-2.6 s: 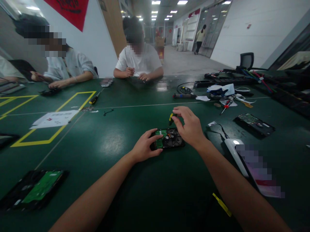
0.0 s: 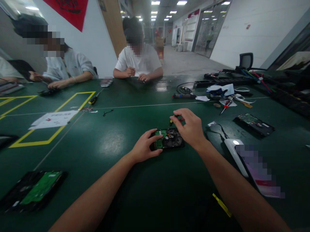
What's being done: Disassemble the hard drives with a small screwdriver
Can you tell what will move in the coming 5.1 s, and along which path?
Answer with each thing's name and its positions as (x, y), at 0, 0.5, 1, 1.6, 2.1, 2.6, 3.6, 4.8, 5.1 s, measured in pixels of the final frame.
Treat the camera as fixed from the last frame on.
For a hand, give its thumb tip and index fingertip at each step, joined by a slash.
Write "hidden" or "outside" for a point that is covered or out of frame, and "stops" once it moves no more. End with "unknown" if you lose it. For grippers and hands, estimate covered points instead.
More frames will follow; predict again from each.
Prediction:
left hand: (160, 150)/(163, 136) (160, 150)/(163, 136) (160, 150)/(163, 136) (158, 142)/(161, 133) (156, 141)/(160, 133) (156, 141)/(160, 132) (156, 140)/(157, 134) (156, 138)/(153, 141) (155, 138)/(153, 141)

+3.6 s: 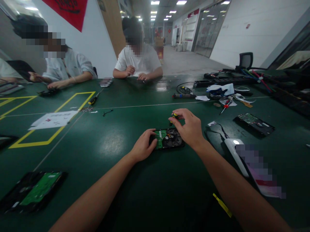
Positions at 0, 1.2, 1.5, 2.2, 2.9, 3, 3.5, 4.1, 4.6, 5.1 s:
left hand: (156, 140)/(157, 134) (156, 138)/(153, 141) stops

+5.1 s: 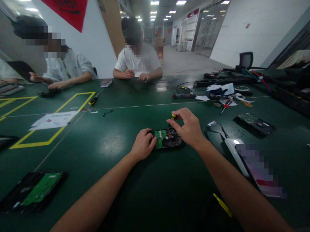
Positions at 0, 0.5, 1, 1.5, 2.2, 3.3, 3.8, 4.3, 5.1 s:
right hand: (170, 120)/(172, 115) (172, 119)/(168, 114) (169, 117)/(167, 118) (174, 114)/(173, 116) (174, 115)/(168, 115) (170, 116)/(172, 118) (173, 114)/(171, 118) stops

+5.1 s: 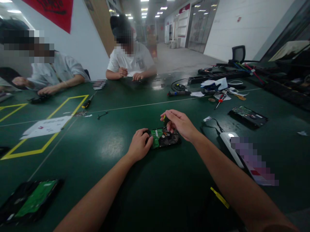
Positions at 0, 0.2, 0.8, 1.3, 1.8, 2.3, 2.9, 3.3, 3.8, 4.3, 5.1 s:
left hand: (152, 138)/(150, 140) (152, 138)/(150, 140) (152, 138)/(150, 136) stops
right hand: (166, 112)/(163, 117) (167, 112)/(163, 115) (166, 113)/(165, 113) (167, 114)/(164, 112) (168, 117)/(164, 112) (165, 118)/(162, 115) (165, 118)/(165, 115) (167, 117)/(163, 112) (164, 117)/(165, 115) (165, 117)/(165, 112) (163, 114)/(164, 115)

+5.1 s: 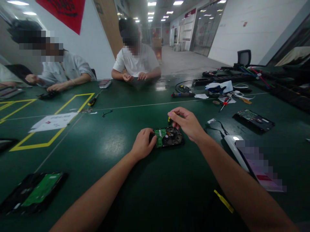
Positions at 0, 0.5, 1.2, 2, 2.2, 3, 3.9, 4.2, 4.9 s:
left hand: (156, 137)/(155, 134) (156, 137)/(155, 134) (156, 136)/(155, 134) (156, 137)/(156, 130) (158, 138)/(157, 129) (158, 138)/(157, 130) (164, 156)/(165, 134) (165, 153)/(165, 133) (165, 152)/(164, 133)

